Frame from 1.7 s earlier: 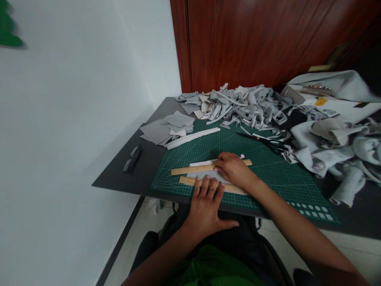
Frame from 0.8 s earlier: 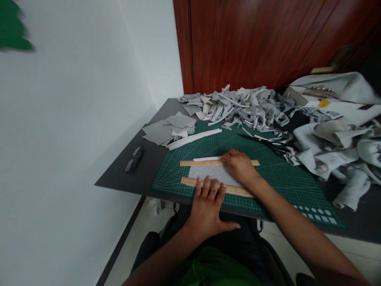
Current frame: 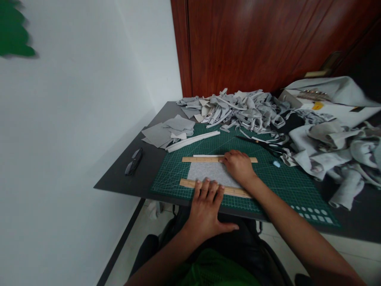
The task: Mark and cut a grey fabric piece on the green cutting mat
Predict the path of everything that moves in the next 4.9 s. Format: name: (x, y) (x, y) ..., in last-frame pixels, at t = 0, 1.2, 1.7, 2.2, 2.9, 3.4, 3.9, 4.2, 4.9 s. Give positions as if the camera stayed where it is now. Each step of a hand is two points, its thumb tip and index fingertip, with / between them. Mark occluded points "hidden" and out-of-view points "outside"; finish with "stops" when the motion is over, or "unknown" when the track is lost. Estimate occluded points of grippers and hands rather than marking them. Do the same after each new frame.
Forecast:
narrow wooden ruler: (220, 160) (223, 153) (223, 153) (223, 154) (225, 152) (226, 153) (225, 157) (225, 156) (221, 158)
left hand: (240, 231)/(224, 187) (243, 219)/(223, 187) (224, 189)/(223, 194) (222, 191)/(223, 195) (221, 193)/(223, 195) (226, 191)/(223, 194) stops
right hand: (223, 159)/(226, 161) (226, 153)/(229, 155) (239, 152)/(239, 152) (230, 155)/(226, 155) (229, 154)/(225, 155) (230, 155)/(226, 152) (227, 157)/(225, 158) (228, 157)/(224, 157) (224, 157)/(221, 158)

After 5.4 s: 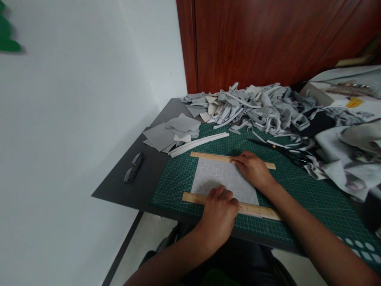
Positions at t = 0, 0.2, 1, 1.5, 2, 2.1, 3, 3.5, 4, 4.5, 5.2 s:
left hand: (237, 206)/(233, 210) (237, 206)/(234, 210) (235, 205)/(235, 209) (237, 214)/(248, 201) (244, 218)/(248, 204) (244, 217)/(248, 204) (242, 217)/(246, 204) (242, 217)/(245, 204) (243, 217)/(247, 200) (236, 205)/(234, 207) (236, 204)/(235, 202)
right hand: (235, 161)/(231, 161) (238, 163)/(233, 160) (242, 162)/(236, 160) (243, 161)/(237, 161) (243, 162)/(237, 162) (243, 161)/(237, 161) (241, 161)/(236, 161) (241, 161)/(236, 162) (240, 165)/(235, 159) (237, 200)/(234, 204) (240, 202)/(239, 204)

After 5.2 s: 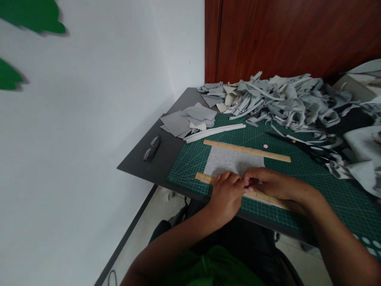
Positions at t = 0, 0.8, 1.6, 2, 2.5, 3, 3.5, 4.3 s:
left hand: (246, 189)/(245, 188) (245, 188)/(244, 193) (225, 185)/(237, 188) (228, 183)/(237, 186) (231, 184)/(236, 187) (229, 186)/(238, 187) (235, 192)/(242, 189) (237, 188)/(242, 187)
right hand: (250, 187)/(249, 189) (250, 189)/(248, 189) (252, 189)/(249, 191) (254, 189)/(249, 191) (255, 193)/(252, 191) (259, 195)/(257, 194) (259, 195)/(256, 194) (253, 183)/(253, 184)

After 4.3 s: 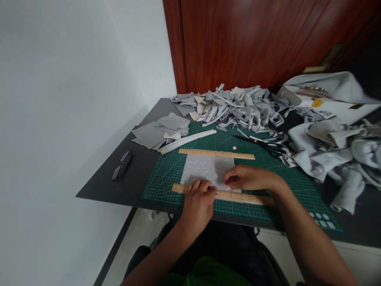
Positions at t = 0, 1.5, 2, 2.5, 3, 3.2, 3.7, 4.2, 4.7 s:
light blue tailor's chalk: hidden hidden hidden hidden (220, 164) (215, 171) (226, 169) (228, 168) (231, 156)
right hand: (226, 187)/(227, 187) (283, 142)/(279, 137) (293, 148)/(286, 146) unknown

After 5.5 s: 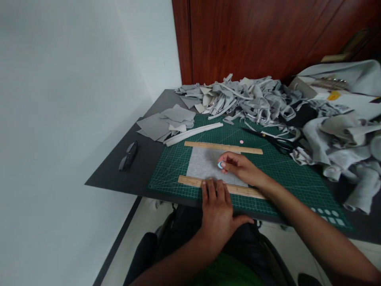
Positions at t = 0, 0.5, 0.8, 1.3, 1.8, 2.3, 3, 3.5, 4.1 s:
wide wooden ruler: (225, 188) (226, 189) (227, 189) (231, 190) (232, 191) (233, 190) (238, 191) (232, 189) (232, 191)
light blue tailor's chalk: (221, 165) (219, 170) (218, 171) (218, 172) (218, 172) (218, 173) (208, 185) (210, 161) (211, 142)
left hand: (256, 222)/(224, 183) (256, 221)/(226, 183) (256, 223)/(229, 184) (257, 227)/(235, 189) (257, 226)/(237, 190) (249, 222)/(236, 189) (244, 211)/(236, 189) (244, 208)/(240, 188) (244, 209)/(236, 189)
right hand: (218, 165)/(219, 165) (216, 172)/(218, 173) (216, 173)/(219, 174) (216, 174)/(218, 175) (216, 175)/(218, 175) (216, 175)/(218, 176) (213, 186)/(205, 187) (188, 168)/(156, 165) (216, 143)/(206, 145)

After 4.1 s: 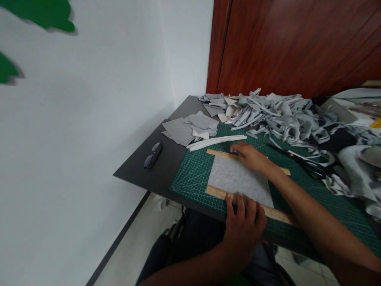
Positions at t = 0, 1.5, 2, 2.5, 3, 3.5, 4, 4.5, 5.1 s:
light blue tailor's chalk: (236, 152) (236, 153) (237, 153) (238, 154) (224, 167) (205, 185) (206, 189) stops
left hand: (267, 230)/(260, 205) (266, 228)/(260, 205) (264, 226)/(261, 206) (261, 222)/(260, 205) (266, 229)/(261, 206) (263, 226)/(263, 209) (261, 223)/(264, 207) stops
right hand: (240, 154)/(230, 154) (231, 158)/(231, 157) (232, 159)/(231, 157) (234, 159)/(232, 158) (234, 155)/(232, 154) (204, 184)/(202, 190) (208, 186)/(204, 192) stops

